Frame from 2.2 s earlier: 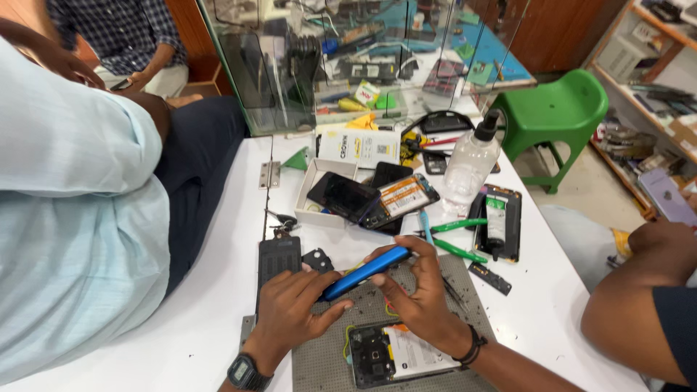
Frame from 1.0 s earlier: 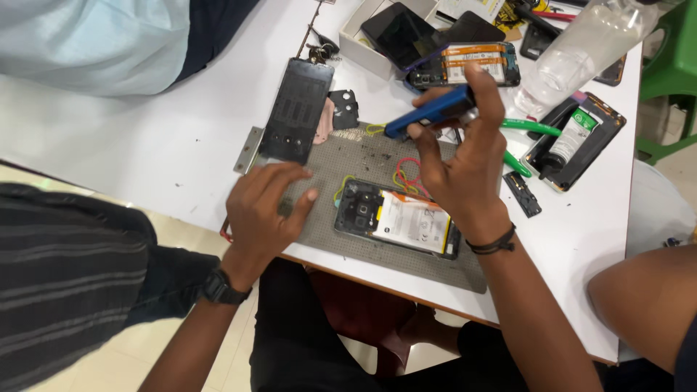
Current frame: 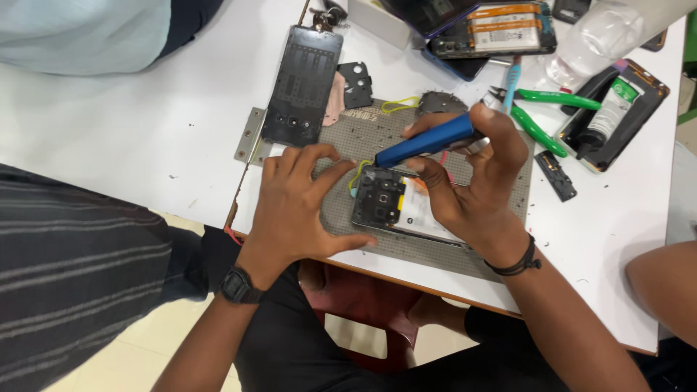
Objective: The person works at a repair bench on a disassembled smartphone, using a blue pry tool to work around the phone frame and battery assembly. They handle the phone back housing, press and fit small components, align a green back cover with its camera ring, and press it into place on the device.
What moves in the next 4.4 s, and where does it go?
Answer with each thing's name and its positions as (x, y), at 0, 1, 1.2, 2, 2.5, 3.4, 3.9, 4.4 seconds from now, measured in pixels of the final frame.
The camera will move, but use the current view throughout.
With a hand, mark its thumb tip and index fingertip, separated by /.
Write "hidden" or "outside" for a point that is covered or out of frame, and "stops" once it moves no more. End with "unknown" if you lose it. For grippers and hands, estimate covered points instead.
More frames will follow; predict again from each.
blue electric screwdriver: (427, 142) (345, 102) (345, 100) (340, 109) (330, 105) (396, 94) (422, 77) (471, 76)
left hand: (375, 244)/(348, 165) (357, 224)/(347, 158) (356, 225)/(348, 160) (358, 226)/(346, 163) (356, 223)/(343, 158) (359, 222)/(348, 154) (361, 234)/(339, 184) (367, 230)/(341, 190)
right hand: (407, 154)/(471, 106) (360, 137)/(362, 72) (359, 137)/(361, 71) (354, 143)/(351, 82) (361, 120)/(367, 87) (417, 107)/(437, 86) (448, 93)/(468, 57) (497, 83)/(530, 51)

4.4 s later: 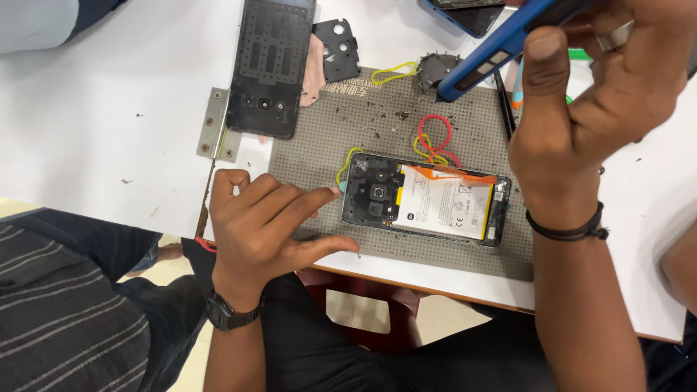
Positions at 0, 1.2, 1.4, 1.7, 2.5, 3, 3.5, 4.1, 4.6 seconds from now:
blue electric screwdriver: (501, 46) (617, 87) (613, 134) (591, 159) (594, 169) (603, 187) stops
left hand: (361, 244)/(326, 197) (364, 241)/(332, 192) (365, 239)/(331, 191) (367, 238)/(332, 189) (369, 240)/(338, 191) (369, 247)/(339, 195) (374, 252)/(345, 195) (373, 256)/(341, 189) (377, 253)/(330, 187)
right hand: (532, 50)/outside (613, 43)/outside (609, 94)/(617, 50) (586, 120)/(588, 89) (565, 147)/(570, 113) (557, 129)/(586, 73) (434, 270)/(438, 162) (437, 258)/(436, 159) (423, 250)/(423, 150)

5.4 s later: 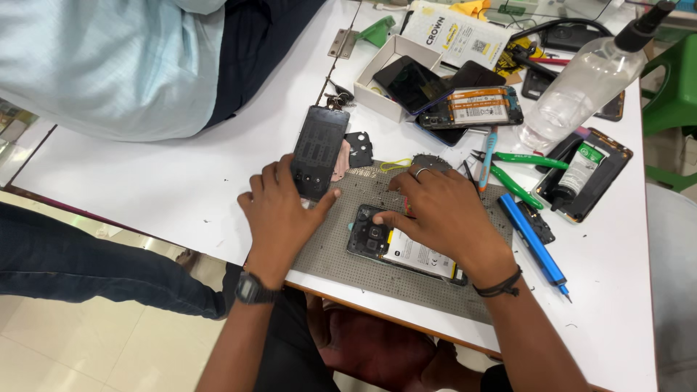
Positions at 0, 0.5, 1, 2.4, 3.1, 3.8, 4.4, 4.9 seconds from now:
green phone back cover with black inner side: (318, 152) (304, 150) (399, 139) (389, 126) (407, 157) (443, 162) (415, 137) (433, 170)
left hand: (335, 196)/(288, 158) (313, 191)/(281, 161) (376, 157)/(350, 116) (406, 116)/(421, 90) (434, 150)/(437, 141) (431, 164)/(435, 147) (412, 138)/(412, 129) (435, 157)/(448, 135)
right hand: (377, 222)/(398, 190) (390, 184)/(404, 158) (485, 129)/(493, 113) (456, 132)/(473, 106) (449, 134)/(452, 125) (462, 141)/(469, 146) (463, 149)/(470, 150) (453, 133)/(475, 100)

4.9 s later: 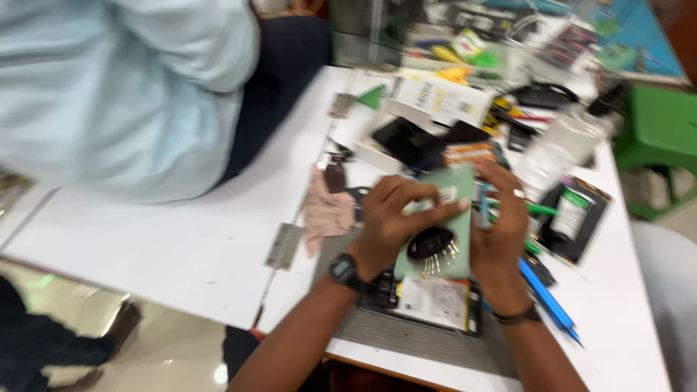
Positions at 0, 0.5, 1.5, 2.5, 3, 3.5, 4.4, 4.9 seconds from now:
green phone back cover with black inner side: (438, 223) (455, 228) (379, 154) (481, 274) (469, 261) (474, 269) (365, 169) (398, 166)
left hand: (446, 217)/(460, 199) (464, 235)/(475, 226) (395, 161)/(398, 170) (457, 237)/(467, 226) (456, 237)/(461, 221) (450, 239)/(464, 229) (386, 168)/(378, 158) (410, 168)/(416, 176)
right hand: (459, 193)/(478, 166) (466, 196)/(494, 179) (451, 199)/(451, 185) (453, 205)/(442, 193) (447, 215)/(445, 195) (439, 211)/(435, 200) (475, 204)/(464, 213) (454, 194)/(452, 182)

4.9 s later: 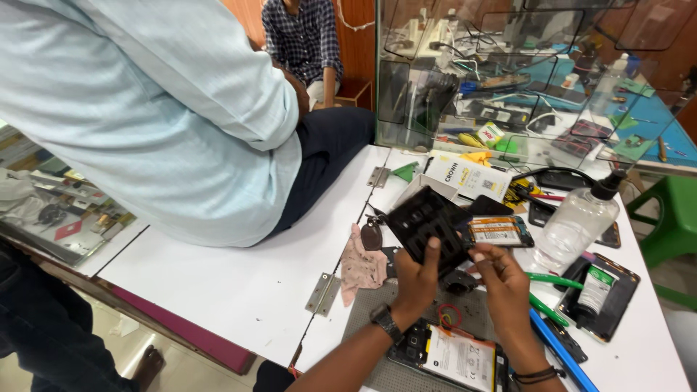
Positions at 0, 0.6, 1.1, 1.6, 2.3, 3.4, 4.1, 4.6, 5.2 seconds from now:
green phone back cover with black inner side: (429, 229) (441, 255) (458, 278) (479, 307) (481, 319) (466, 310) (466, 314) (461, 319) (445, 310)
left hand: (439, 229)/(444, 237) (457, 263)/(470, 242) (465, 278)/(463, 259) (474, 313)/(470, 277) (474, 312)/(470, 285) (479, 322)/(465, 279) (480, 331)/(468, 284) (479, 313)/(465, 282) (471, 303)/(452, 275)
right hand: (477, 255)/(475, 245) (478, 259)/(466, 254) (471, 259)/(462, 264) (481, 263)/(471, 257) (473, 278)/(474, 271) (468, 282)/(471, 262) (470, 278)/(470, 271) (464, 282)/(462, 269) (498, 260)/(501, 257)

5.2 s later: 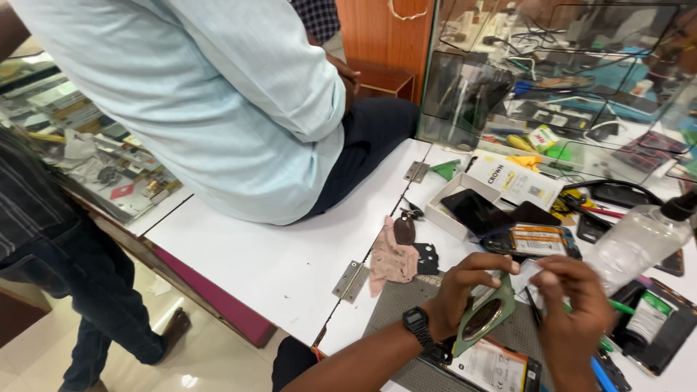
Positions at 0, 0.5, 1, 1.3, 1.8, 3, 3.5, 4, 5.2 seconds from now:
green phone back cover with black inner side: (485, 314) (475, 299) (473, 298) (433, 237) (465, 234) (467, 237) (514, 304) (487, 293) (438, 222)
left hand: (513, 311)/(497, 279) (491, 304)/(493, 265) (489, 304)/(491, 261) (445, 248)/(460, 214) (468, 241)/(476, 212) (483, 260)/(496, 238) (510, 303)/(510, 269) (501, 315)/(510, 267) (428, 249)/(459, 212)
right hand: (546, 270)/(550, 267) (590, 283)/(600, 247) (570, 281)/(575, 249) (542, 281)/(543, 237) (608, 285)/(555, 238) (499, 272)/(499, 263) (513, 284)/(510, 277) (514, 275)/(509, 277) (533, 288)/(525, 292)

